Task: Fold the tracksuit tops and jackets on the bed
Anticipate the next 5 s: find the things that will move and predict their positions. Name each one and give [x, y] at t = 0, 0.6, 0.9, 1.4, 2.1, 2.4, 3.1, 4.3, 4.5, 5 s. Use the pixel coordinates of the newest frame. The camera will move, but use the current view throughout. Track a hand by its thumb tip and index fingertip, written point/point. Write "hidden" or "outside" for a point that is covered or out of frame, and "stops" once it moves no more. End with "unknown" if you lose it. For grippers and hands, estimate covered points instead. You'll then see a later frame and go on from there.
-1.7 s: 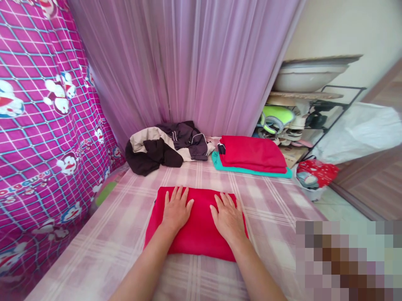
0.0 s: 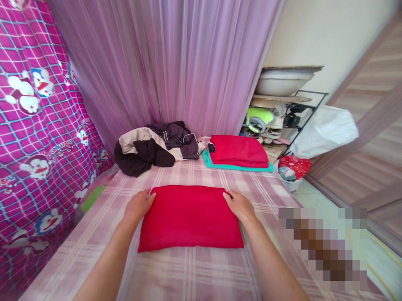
red tracksuit top: [190, 217] [192, 217] [193, 203] [193, 204] [194, 204] [193, 206] [191, 208] [192, 208] [190, 211] [190, 211]
left hand: [154, 193]/[152, 190] [158, 197]/[153, 199] [162, 180]/[159, 180] [159, 198]/[154, 201] [157, 200]/[155, 206] [158, 203]/[154, 208] [157, 196]/[151, 201] [184, 183]/[184, 177] [187, 187]/[186, 181] [170, 189]/[169, 185]

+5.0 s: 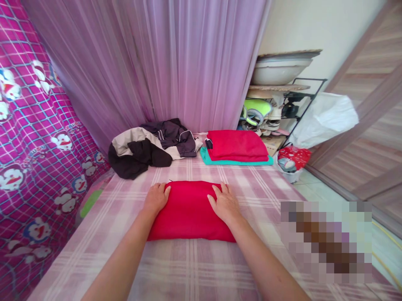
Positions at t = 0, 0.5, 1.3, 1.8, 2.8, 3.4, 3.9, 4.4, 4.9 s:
red tracksuit top: [190, 211] [195, 216] [194, 220] [194, 218] [194, 218] [194, 219] [193, 220] [191, 220] [193, 217]
left hand: [168, 189]/[167, 186] [182, 190]/[179, 183] [175, 197]/[171, 188] [177, 198]/[171, 188] [177, 197]/[171, 188] [177, 198]/[172, 188] [188, 190]/[185, 183] [178, 194]/[174, 186] [172, 192]/[171, 185]
right hand: [210, 196]/[214, 186] [200, 188]/[200, 181] [211, 197]/[209, 190] [200, 182]/[196, 178] [231, 169]/[228, 167] [208, 165]/[206, 164] [205, 167]/[204, 166] unknown

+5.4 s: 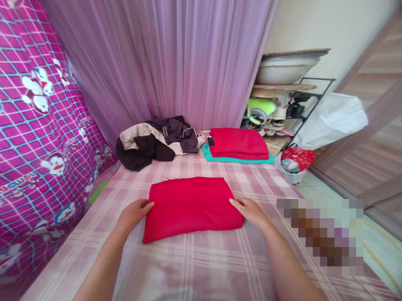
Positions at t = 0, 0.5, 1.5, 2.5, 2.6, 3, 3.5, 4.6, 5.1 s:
red tracksuit top: [191, 207] [190, 207] [225, 128] [237, 140] stops
black and beige jacket: [144, 146] [144, 146] [144, 146] [144, 146] [144, 146] [145, 146] [145, 147] [127, 156] [127, 156]
left hand: [153, 203]/[152, 205] [157, 204]/[155, 202] [203, 118]/[199, 113] [183, 173]/[185, 171] [183, 173]/[185, 171] [154, 155]/[148, 149] [151, 152]/[150, 152] [168, 145]/[166, 144] [169, 147]/[169, 148]
right hand: [229, 201]/[230, 208] [224, 204]/[223, 199] [256, 124]/[260, 116] [218, 174]/[216, 170] [219, 174]/[216, 170] [219, 173]/[215, 173] stops

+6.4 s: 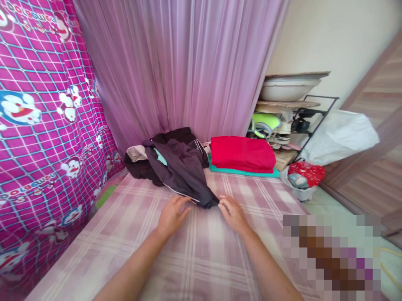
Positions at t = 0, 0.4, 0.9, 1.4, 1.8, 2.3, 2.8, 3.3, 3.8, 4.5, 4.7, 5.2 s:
dark jacket with mint panels: [180, 168] [191, 171] [194, 172] [189, 181] [187, 178] [195, 182] [178, 184] [188, 172] [188, 171] [181, 189] [181, 189] [185, 190]
left hand: [187, 208]/[190, 200] [168, 188]/[172, 179] [170, 184]/[172, 185] [169, 202]/[169, 197] [161, 202]/[169, 184] [162, 182]/[166, 181] [131, 131]/[129, 131] [170, 157]/[171, 149] [164, 169]/[168, 167] [161, 185]/[160, 184] [153, 170]/[150, 165] [148, 165]/[146, 164]
right hand: [220, 204]/[218, 207] [241, 203]/[239, 207] [254, 206]/[251, 202] [237, 214]/[234, 207] [233, 212]/[226, 210] [254, 200]/[246, 195] [239, 179]/[229, 174] [238, 185]/[237, 191] [219, 192]/[221, 199] [240, 174]/[241, 174] [232, 173]/[237, 168] [237, 165]/[236, 166]

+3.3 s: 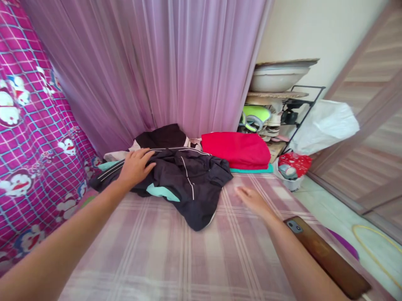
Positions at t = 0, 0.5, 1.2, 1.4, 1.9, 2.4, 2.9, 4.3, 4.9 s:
dark jacket with mint panels: [178, 177] [176, 177] [170, 199] [170, 197] [175, 198] [177, 193] [180, 188] [178, 183] [181, 191]
left hand: [154, 162]/[155, 152] [147, 177]/[152, 173] [144, 198]/[144, 196] [135, 179]/[132, 172] [129, 172]/[127, 171] unknown
right hand: [233, 187]/[232, 194] [213, 198]/[216, 205] [235, 176]/[236, 174] [225, 173]/[230, 167] [231, 165]/[230, 166] [251, 157]/[251, 152] [238, 228]/[236, 215] [226, 194]/[222, 186] [262, 234]/[255, 226]

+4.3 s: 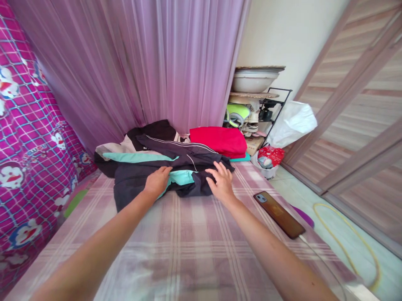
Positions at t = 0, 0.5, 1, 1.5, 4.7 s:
dark jacket with mint panels: [168, 169] [171, 176] [173, 171] [171, 172] [179, 196]
left hand: [169, 176]/[172, 170] [190, 217]/[191, 211] [192, 186]/[191, 190] [200, 152]/[196, 158] unknown
right hand: [209, 175]/[206, 169] [237, 205]/[233, 200] [228, 188]/[225, 188] [216, 200]/[219, 189] [212, 159]/[213, 159]

